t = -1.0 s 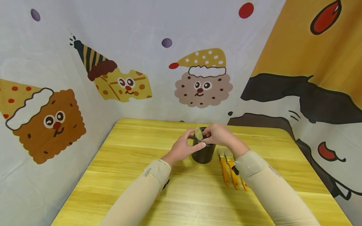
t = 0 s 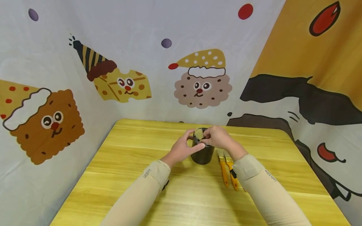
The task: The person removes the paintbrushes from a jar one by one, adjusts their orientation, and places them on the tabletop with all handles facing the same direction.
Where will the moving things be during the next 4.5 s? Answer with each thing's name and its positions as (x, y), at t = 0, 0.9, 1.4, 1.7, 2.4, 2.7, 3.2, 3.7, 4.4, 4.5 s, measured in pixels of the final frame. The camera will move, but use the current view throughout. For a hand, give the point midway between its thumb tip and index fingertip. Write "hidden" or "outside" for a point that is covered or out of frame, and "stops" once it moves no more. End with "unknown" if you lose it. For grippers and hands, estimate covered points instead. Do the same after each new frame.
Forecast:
orange-handled paintbrush: (201, 138) (202, 138) (203, 135) (205, 133) (228, 116) (247, 124) (258, 157) (254, 168) stops
right hand: (205, 143) (206, 142) (207, 139) (208, 135) (237, 116) (252, 121) (258, 151) (257, 163) (254, 160) (254, 159)

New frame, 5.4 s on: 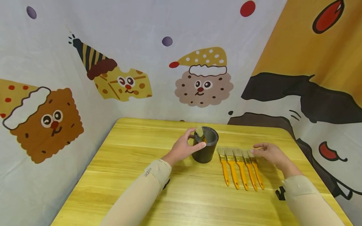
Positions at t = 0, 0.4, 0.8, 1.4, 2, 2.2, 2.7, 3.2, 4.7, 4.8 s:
orange-handled paintbrush: (202, 136) (202, 136) (202, 136) (202, 136) (202, 136) (202, 136) (201, 136) (203, 135) (217, 119) (218, 119)
right hand: (254, 149) (245, 145) (233, 141) (223, 138) (209, 134) (205, 135) (202, 137) (205, 135) (222, 115) (224, 115)

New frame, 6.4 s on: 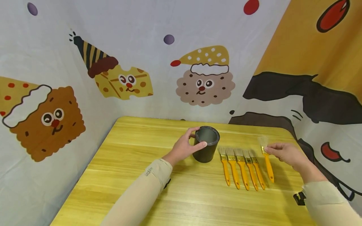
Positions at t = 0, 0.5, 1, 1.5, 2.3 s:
orange-handled paintbrush: (266, 158) (265, 167) stops
right hand: (267, 149) (265, 159) stops

